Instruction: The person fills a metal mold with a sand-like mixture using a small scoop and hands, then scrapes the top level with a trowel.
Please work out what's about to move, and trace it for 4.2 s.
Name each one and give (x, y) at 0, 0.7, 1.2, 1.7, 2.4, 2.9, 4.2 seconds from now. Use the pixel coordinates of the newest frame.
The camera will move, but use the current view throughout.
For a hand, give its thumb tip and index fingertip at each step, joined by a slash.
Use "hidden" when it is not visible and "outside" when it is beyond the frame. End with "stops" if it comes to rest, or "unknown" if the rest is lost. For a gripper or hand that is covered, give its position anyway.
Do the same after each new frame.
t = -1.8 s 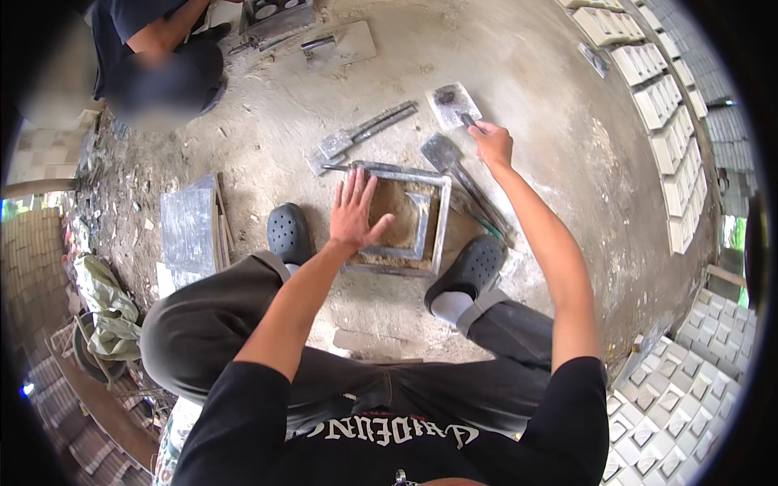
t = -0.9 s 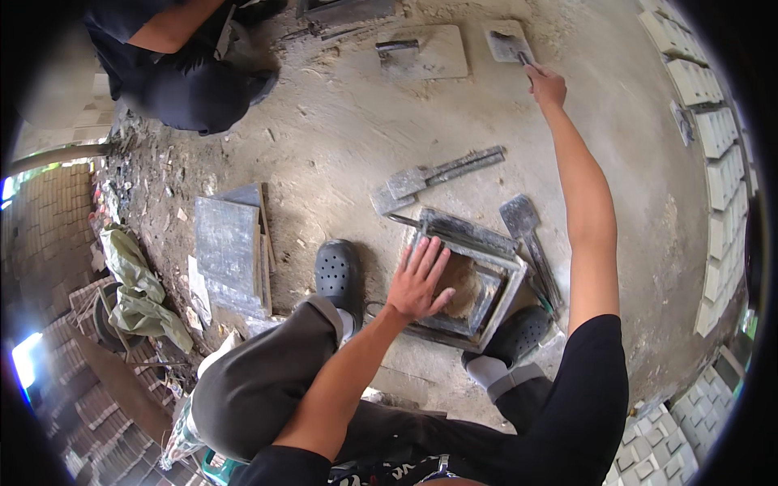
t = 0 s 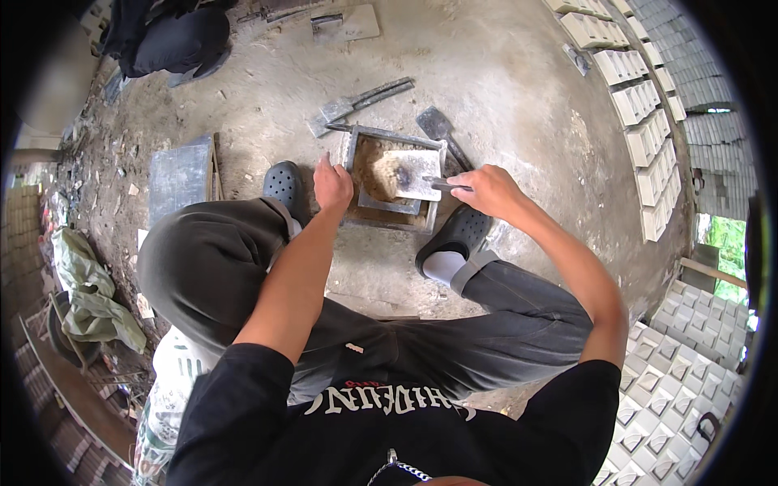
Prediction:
small flat metal scoop with dark handle: (422, 177) (502, 126) (483, 119) stops
green-handled metal tamping tool: (468, 183) (468, 183) (468, 183) (468, 183) (468, 183) (471, 174) (459, 214)
left hand: (337, 166)/(327, 155) (380, 200)/(353, 180) (376, 195)/(356, 176) (370, 189)/(364, 159) (363, 236)/(342, 177) (368, 237)/(347, 176) unknown
right hand: (459, 193)/(454, 184) (509, 142)/(513, 140) (485, 143)/(487, 141) (514, 200)/(518, 202) (466, 192)/(473, 189) (482, 183)/(485, 176) (517, 206)/(490, 226)

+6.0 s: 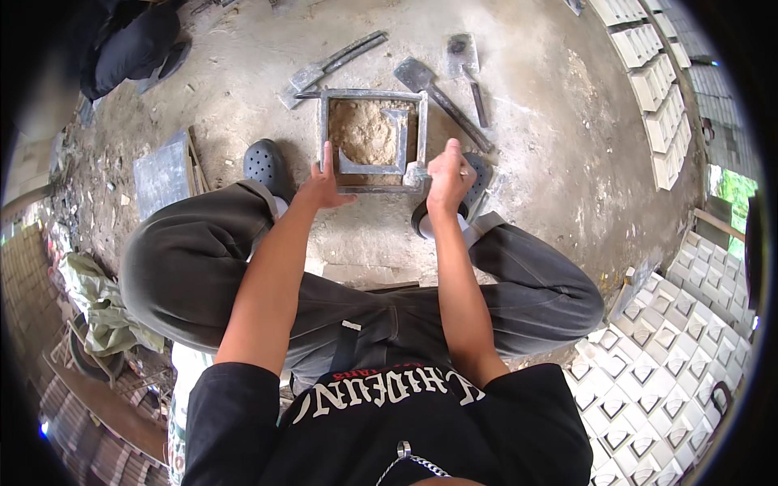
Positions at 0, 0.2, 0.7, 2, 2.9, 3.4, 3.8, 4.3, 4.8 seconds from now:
right hand: (458, 147)/(441, 173) (444, 143)/(432, 171) (431, 138)/(425, 168) (448, 150)/(436, 178) (446, 137)/(436, 167) (445, 141)/(436, 171) (446, 137)/(433, 166) (453, 137)/(438, 167) (444, 139)/(433, 167)

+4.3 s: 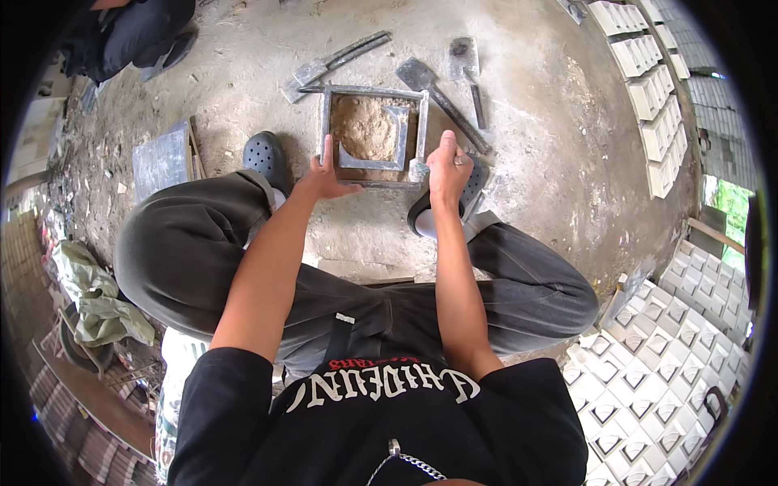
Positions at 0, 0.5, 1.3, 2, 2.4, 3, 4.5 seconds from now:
green-handled metal tamping tool: (428, 168) (420, 164) (421, 162) (431, 161) (426, 148) (422, 137) (427, 149)
right hand: (449, 133)/(434, 162) (441, 135)/(429, 162) (440, 131)/(427, 159) (461, 134)/(439, 154) (442, 123)/(429, 147) (425, 113)/(423, 139) (444, 121)/(436, 145)

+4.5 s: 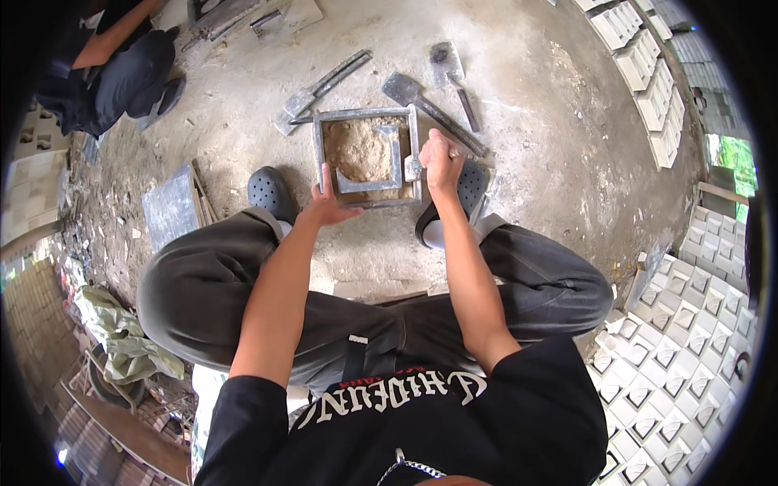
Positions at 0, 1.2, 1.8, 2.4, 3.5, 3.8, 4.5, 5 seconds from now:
green-handled metal tamping tool: (421, 164) (419, 133) (417, 132) (417, 125) (409, 121) (410, 118) (409, 146) (415, 161)
left hand: (360, 217)/(320, 170) (364, 199)/(322, 162) (389, 181)/(361, 139) (367, 209)/(317, 179) (371, 209)/(325, 179) unknown
right hand: (432, 134)/(429, 159) (422, 97)/(426, 121) (419, 97)/(417, 121) (421, 88)/(421, 111) (413, 96)/(415, 119) (415, 85)/(419, 112) (405, 118)/(413, 141) (422, 143)/(424, 167)

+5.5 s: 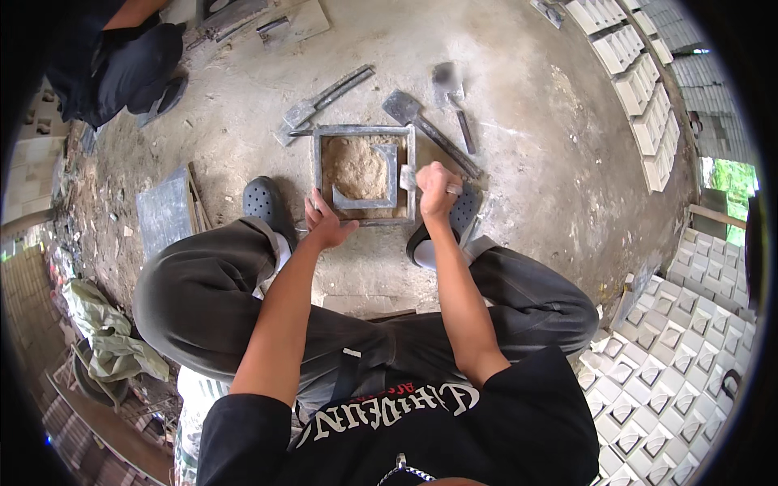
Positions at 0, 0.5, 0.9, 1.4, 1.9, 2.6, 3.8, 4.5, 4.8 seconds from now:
green-handled metal tamping tool: (417, 180) (418, 161) (413, 142) (410, 141) (407, 142) (406, 141) (412, 143) (414, 167) (413, 172)
right hand: (438, 165)/(431, 188) (432, 131)/(427, 158) (419, 116)/(420, 139) (415, 115)/(415, 139) (407, 115)/(407, 138) (403, 114)/(407, 137) (417, 122)/(420, 144) (422, 146)/(419, 169) (416, 155)/(416, 178)

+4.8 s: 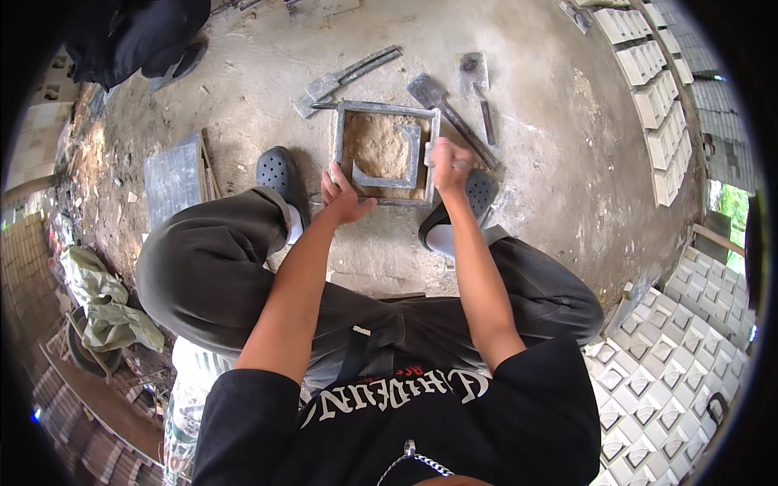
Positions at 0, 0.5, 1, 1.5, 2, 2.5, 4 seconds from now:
green-handled metal tamping tool: (436, 156) (437, 152) (439, 160) (436, 181) (431, 186) (431, 187) (437, 134)
right hand: (442, 139)/(438, 162) (451, 128)/(441, 151) (459, 134)/(457, 161) (456, 161)/(449, 182) (442, 161)/(441, 185) (449, 165)/(445, 186) (437, 100)/(436, 124)

